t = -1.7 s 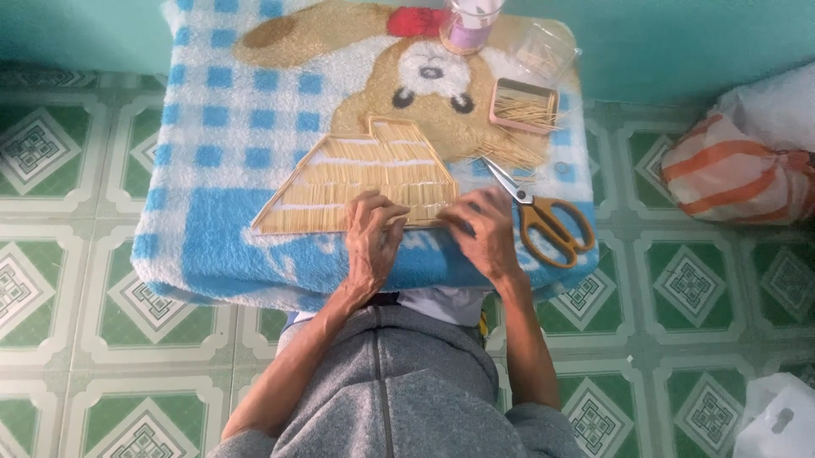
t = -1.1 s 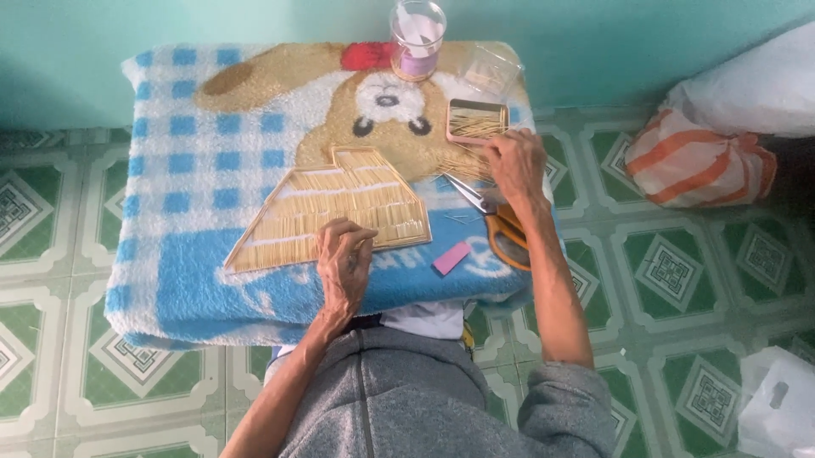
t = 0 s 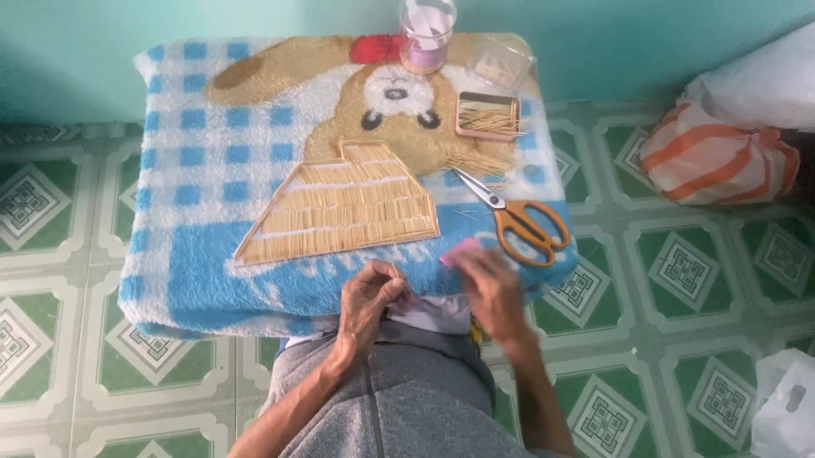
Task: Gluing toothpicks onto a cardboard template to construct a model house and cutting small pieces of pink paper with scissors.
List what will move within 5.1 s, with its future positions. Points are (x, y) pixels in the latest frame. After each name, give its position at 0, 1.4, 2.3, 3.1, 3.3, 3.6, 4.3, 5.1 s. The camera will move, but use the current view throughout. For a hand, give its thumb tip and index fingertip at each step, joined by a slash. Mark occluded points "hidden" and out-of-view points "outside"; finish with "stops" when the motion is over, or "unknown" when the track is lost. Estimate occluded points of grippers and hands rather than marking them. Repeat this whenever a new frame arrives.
orange-handled scissors: (511, 215) (511, 215) (511, 215) (511, 215) (507, 213) (519, 224) (477, 309) (510, 256)
small pink paper piece: (460, 253) (442, 262) (463, 254) stops
single wooden toothpick: (400, 272) (419, 283) (399, 277) (415, 283) (419, 284) (425, 286) (433, 277) (429, 275)
left hand: (404, 280)/(403, 281) (414, 302)/(421, 284) (412, 289)/(407, 288) (415, 298)/(419, 299) (418, 298)/(420, 299) (416, 294)/(419, 295) (423, 289)/(430, 274) (428, 287)/(433, 271)
right hand: (458, 261)/(447, 259) (465, 274)/(459, 259) (444, 286)/(440, 271) (488, 265)/(485, 251) (523, 245)/(530, 218) (537, 253)/(547, 237) (458, 341)/(484, 292) (516, 279)/(531, 259)

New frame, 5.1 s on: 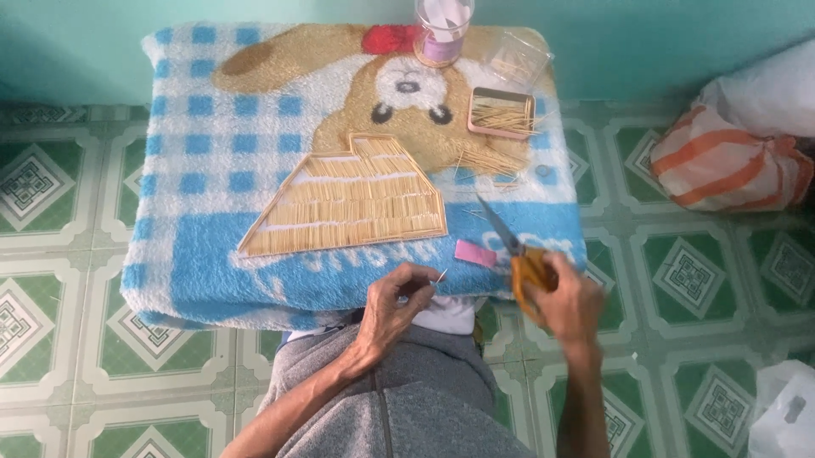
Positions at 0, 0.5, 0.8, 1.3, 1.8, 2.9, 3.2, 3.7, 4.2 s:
orange-handled scissors: (522, 260) (522, 232) stops
single wooden toothpick: (441, 277) (404, 279) (383, 279) (366, 244) (368, 241) (370, 246) (370, 245) (373, 245) hidden
left hand: (439, 289)/(445, 274) (392, 272)/(397, 276) (374, 281)/(379, 281) (346, 240)/(349, 238) (359, 242)/(359, 243) (353, 263)/(352, 255) (356, 263)/(354, 253) (354, 264)/(350, 256) (353, 262)/(348, 247)
right hand: (527, 283)/(543, 264) (436, 274)/(434, 267) (388, 279)/(388, 283) (380, 231)/(386, 236) (379, 232)/(379, 237) (393, 248)/(393, 250) (393, 249)/(391, 249) (396, 248)/(398, 248) (396, 247)/(398, 246)

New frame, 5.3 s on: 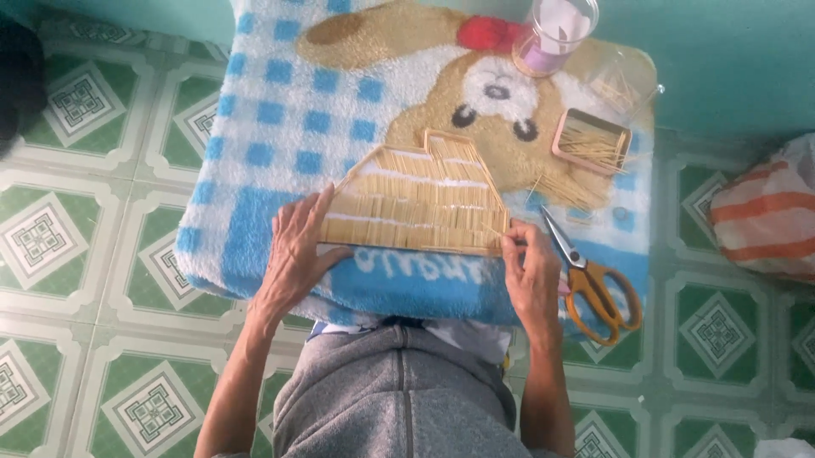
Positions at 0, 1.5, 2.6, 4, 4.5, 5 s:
single wooden toothpick: hidden hidden hidden hidden (531, 193) (498, 318)
left hand: (351, 254)/(330, 186) (437, 262)/(433, 252) (433, 253)/(431, 252) (432, 252)/(433, 249) (429, 253)/(432, 250) (490, 324)/(501, 309)
right hand: (507, 238)/(509, 240) (449, 250)/(449, 249) (452, 250)/(457, 251) (559, 220)/(559, 225) (542, 186)/(543, 188) (498, 322)/(508, 319)

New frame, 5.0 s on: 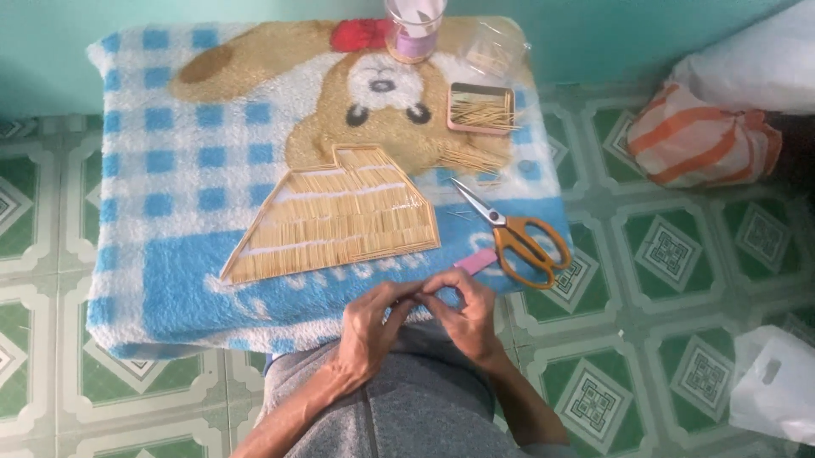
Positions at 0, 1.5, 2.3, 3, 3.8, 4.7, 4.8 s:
orange-handled scissors: (508, 232) (478, 321) (511, 233) (506, 214) stops
single wooden toothpick: (419, 293) (436, 282) (369, 254) (361, 259) stops
left hand: (415, 300)/(418, 283) (431, 289)/(433, 284) (362, 263)/(362, 256) (352, 261)/(355, 262) (349, 263)/(348, 257) stops
right hand: (420, 296)/(426, 290) (458, 349)/(483, 307) (515, 257)/(531, 241) (364, 255)/(364, 255) stops

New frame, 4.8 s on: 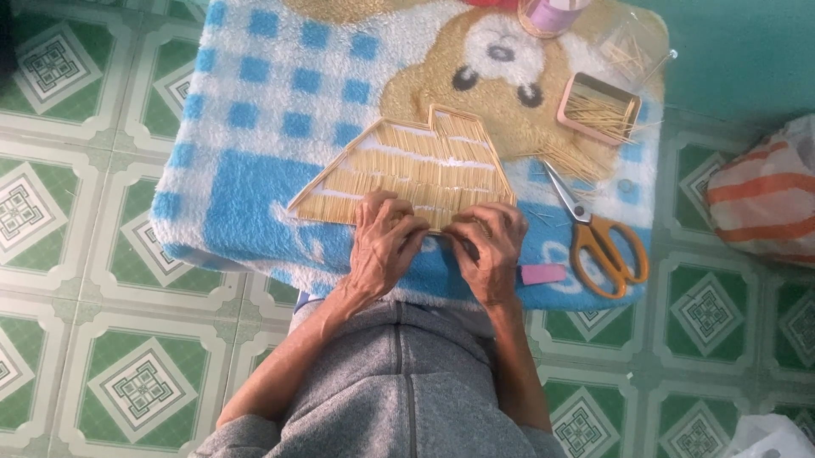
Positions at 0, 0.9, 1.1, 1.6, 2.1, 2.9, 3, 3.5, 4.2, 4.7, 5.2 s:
single wooden toothpick: (436, 230) (440, 232) (459, 234) (486, 237) (492, 238) (495, 238) (495, 239) (500, 239) (500, 239) hidden hidden
left hand: (424, 229)/(423, 228) (426, 227)/(425, 227) (424, 228)/(423, 225) (457, 240)/(459, 233) (475, 238)/(476, 232) (478, 235)/(476, 236) stops
right hand: (444, 229)/(448, 229) (455, 228)/(455, 231) (497, 230)/(498, 230) (517, 235)/(517, 231) (503, 238)/(508, 230) (508, 237)/(513, 237) (507, 237)/(512, 237) (549, 235)/(552, 236) (521, 242)/(526, 243) (592, 208)/(601, 211) (591, 164)/(595, 170)

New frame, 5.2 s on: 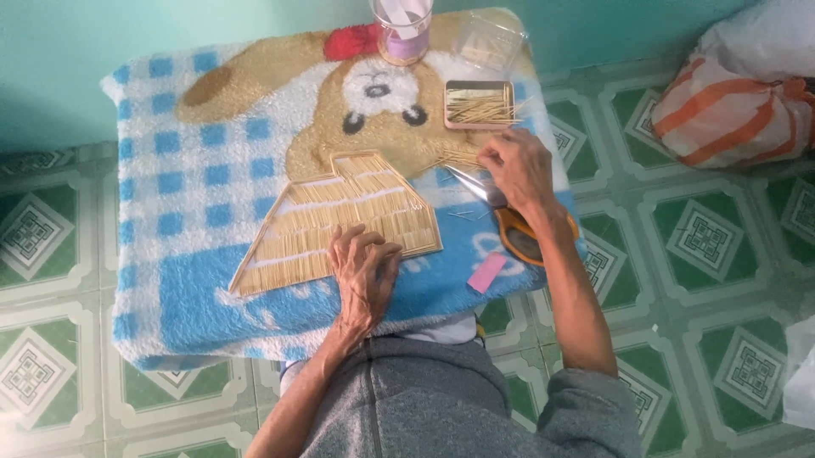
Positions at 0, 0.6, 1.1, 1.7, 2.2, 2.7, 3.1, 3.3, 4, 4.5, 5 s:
small pink paper piece: (486, 271) (486, 271) (486, 271) (486, 271) (437, 303) (439, 271) (438, 279) (449, 286) (470, 252) (467, 250) (464, 257)
single wooden toothpick: hidden hidden hidden hidden (425, 279) (426, 293) (425, 296) (413, 286) (415, 305) (407, 300) (406, 295)
left hand: (399, 253)/(395, 250) (397, 253)/(395, 251) (398, 254)/(398, 252) (411, 334)/(440, 308) (430, 308)/(431, 279) (428, 312)/(429, 288) (427, 310)/(427, 290) (416, 313)/(421, 284) (412, 325)/(419, 303) (402, 317)/(407, 301) (398, 314)/(410, 289)
right hand: (482, 154)/(487, 158) (476, 154)/(484, 160) (470, 160)/(481, 162) (462, 297)/(459, 291) (447, 304)/(445, 286) (444, 282)/(439, 266) (440, 288)/(433, 273) (442, 295)/(439, 281) (444, 279)/(453, 265) stops

